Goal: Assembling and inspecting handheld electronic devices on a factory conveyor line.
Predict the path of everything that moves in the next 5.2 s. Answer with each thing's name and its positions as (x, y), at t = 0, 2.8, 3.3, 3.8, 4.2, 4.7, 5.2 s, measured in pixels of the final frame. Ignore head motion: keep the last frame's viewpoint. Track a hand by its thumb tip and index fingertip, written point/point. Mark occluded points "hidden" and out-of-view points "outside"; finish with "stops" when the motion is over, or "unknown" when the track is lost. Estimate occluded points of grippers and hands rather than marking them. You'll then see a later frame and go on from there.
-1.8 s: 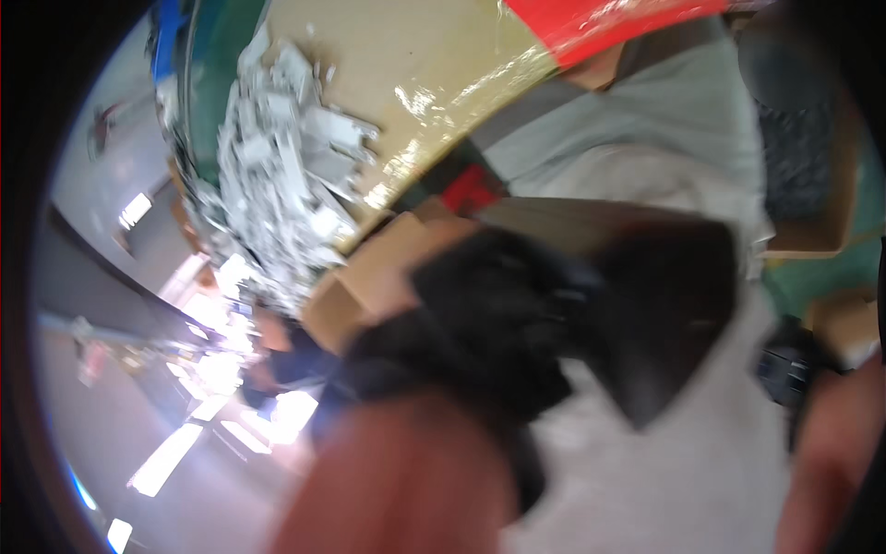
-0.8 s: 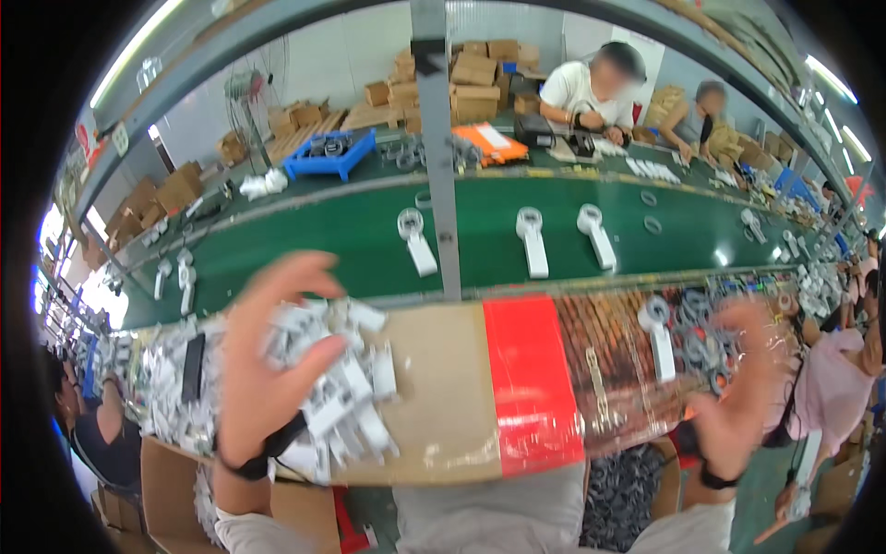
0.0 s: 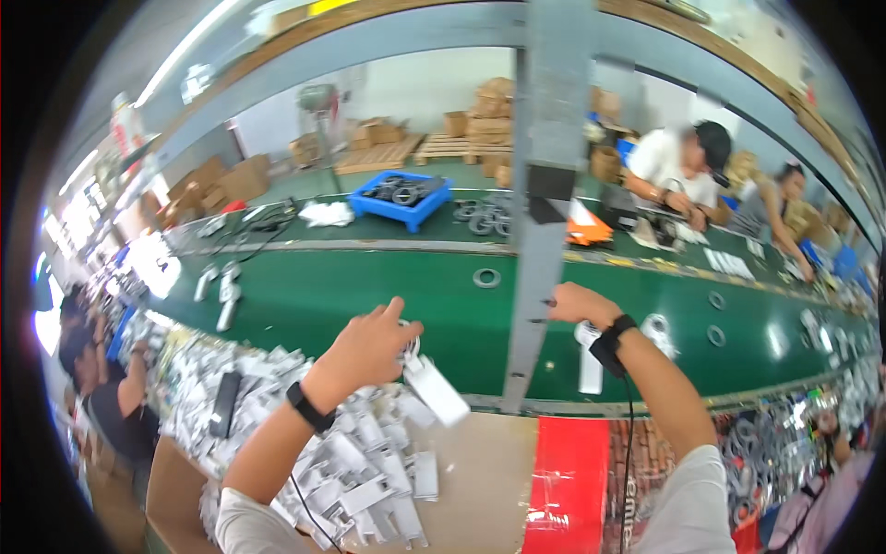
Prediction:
white handheld fan: (432, 384) outside outside (536, 538) (537, 541) (537, 541) (531, 548)
gray plastic ring: (486, 277) hidden outside outside outside outside outside
left hand: (394, 360)/(419, 332) outside outside (527, 542)/(512, 495) outside/(521, 502) outside/(530, 507) outside/(529, 515)

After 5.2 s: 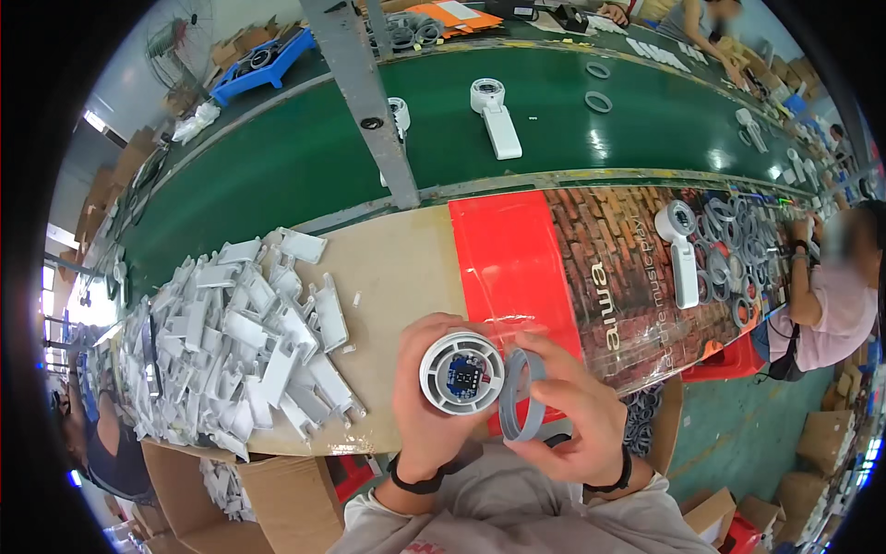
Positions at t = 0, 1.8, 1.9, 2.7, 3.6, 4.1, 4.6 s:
white handheld fan: (464, 377) (569, 149) (518, 94) stops
white handheld fan: (397, 125) (397, 125) (397, 125) (297, 180) (382, 304) stops
white handheld fan: (494, 118) (494, 118) (494, 118) (494, 118) (447, 122) (508, 348) (495, 389)
gray plastic ring: (522, 396) (550, 116) (546, 87) hidden hidden hidden hidden
gray plastic ring: (598, 101) (598, 101) (598, 101) (598, 101) (598, 101) (598, 101) (527, 104)
left hand: (506, 394)/(451, 325) (420, 371)/(418, 320) (456, 482)/(475, 469) (404, 427)/(396, 411) (404, 506)/(422, 475) (500, 333)/(468, 277) (518, 400)/(497, 335)
right hand: (507, 440)/(522, 379) (582, 179)/(576, 174) (573, 152)/(579, 135) (330, 213)/(310, 188) (443, 148)/(464, 129) (558, 414)/(535, 372) (534, 129)/(539, 120)

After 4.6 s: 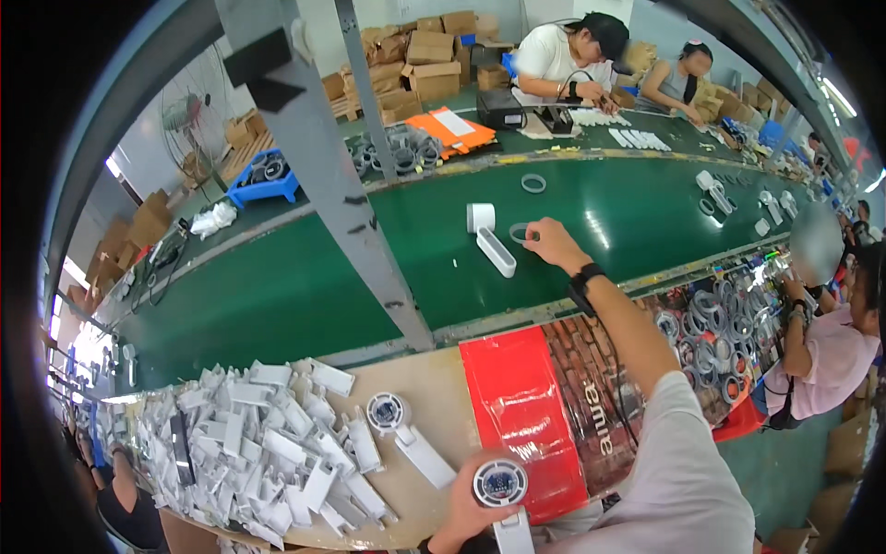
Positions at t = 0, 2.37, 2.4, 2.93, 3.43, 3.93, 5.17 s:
white handheld fan: (489, 238) (489, 238) (489, 238) (489, 238) (489, 238) (436, 261) (420, 494)
white handheld fan: (505, 503) (510, 518) (510, 519) (534, 513) (505, 498) (477, 262) (477, 262)
gray plastic ring: (523, 233) (537, 533) (535, 533) (540, 522) (472, 472) hidden hidden
left hand: (525, 506)/(506, 456) (526, 517)/(504, 497) (530, 514)/(507, 497) (546, 512)/(541, 479) (466, 529)/(462, 478) (453, 526)/(441, 505) (466, 509)/(426, 454)
right hand: (531, 254)/(535, 244) (533, 543)/(529, 519) (535, 542)/(529, 517) (531, 495)/(513, 453) (530, 482)/(516, 462) (438, 274)/(455, 247) (467, 198)/(468, 188)

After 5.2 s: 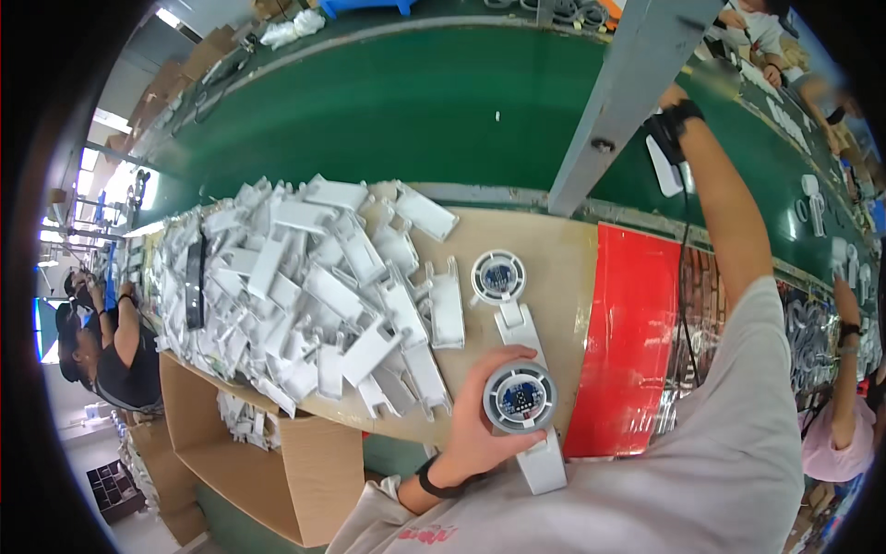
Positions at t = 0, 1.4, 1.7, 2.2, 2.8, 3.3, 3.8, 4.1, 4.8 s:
white handheld fan: (527, 420) (503, 149) stops
white handheld fan: (508, 307) (474, 330) (533, 444) (584, 424) (547, 404) (526, 421) (552, 446) (541, 486) (533, 501)
gray plastic ring: (640, 86) (640, 86) (640, 86) (640, 86) (640, 86) (658, 190) (632, 435) (623, 470) (624, 471)
left hand: (545, 434)/(518, 356) (492, 402)/(446, 363) (527, 435)/(496, 365) (583, 424)/(580, 365) (556, 433)/(543, 374) (552, 448)/(556, 387) (541, 449)/(573, 394) (512, 473)/(572, 433) (447, 527)/(515, 524)
right hand: (603, 80)/(604, 71) (501, 379)/(506, 322) (556, 487)/(546, 432) (749, 265)/(747, 234) (563, 81)/(561, 72) (532, 104)/(529, 96) (624, 375)/(611, 368) (603, 438)/(595, 416) unknown

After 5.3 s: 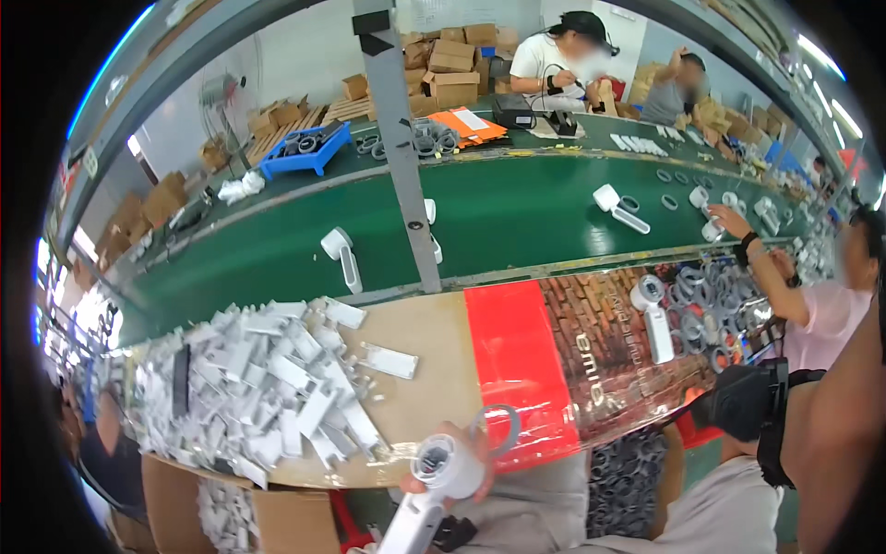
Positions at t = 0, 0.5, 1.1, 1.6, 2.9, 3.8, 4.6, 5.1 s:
white handheld fan: (432, 492) (445, 477) (486, 430) (472, 431) (468, 429) hidden (451, 424) (429, 415)
gray plastic ring: (496, 429) (528, 452) (541, 436) (518, 440) (493, 441) hidden (478, 473) (460, 469)
left hand: (412, 495)/(470, 456) (448, 486)/(479, 458) (501, 463)/(471, 406) (504, 473)/(467, 417) (512, 473)/(479, 431) (509, 483)/(494, 432) (465, 515)/(500, 457) (466, 520)/(475, 462)
right hand: (701, 415)/(814, 255) (549, 483)/(517, 412) (535, 484)/(542, 412) (513, 485)/(530, 431) (501, 484)/(494, 455) (468, 452)/(448, 421) (471, 514)/(466, 437) (490, 496)/(454, 428)

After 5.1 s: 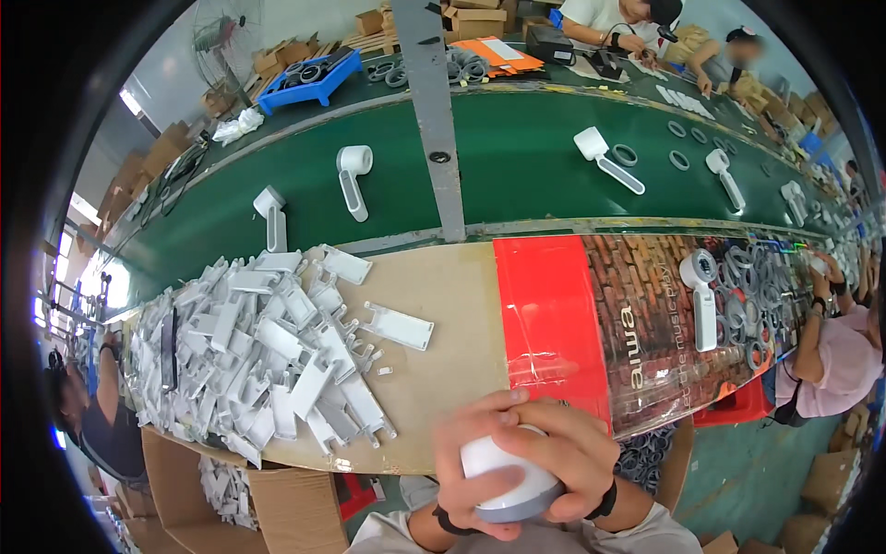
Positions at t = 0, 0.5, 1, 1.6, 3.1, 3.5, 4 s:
white handheld fan: (507, 475) (531, 485) (525, 463) (496, 173) hidden (411, 142) (411, 142)
white handheld fan: (606, 158) (606, 158) (606, 158) (606, 158) hidden (474, 385) (507, 467)
gray plastic ring: (521, 506) (514, 447) (509, 406) (486, 153) hidden hidden hidden
gray plastic ring: (624, 155) (624, 155) (624, 155) (624, 155) hidden (564, 451) (592, 500)
left hand: (505, 537)/(523, 466) (538, 527)/(559, 446) (486, 444)/(504, 393) (458, 464)/(471, 448) (467, 438)/(453, 388) (499, 406)/(454, 336) (527, 456)/(480, 388)
right hand: (549, 528)/(502, 427) (549, 371)/(499, 371) (544, 471)/(516, 457) (509, 200)/(510, 197) (572, 172)/(571, 157) (558, 476)/(542, 382) (553, 503)/(589, 436)

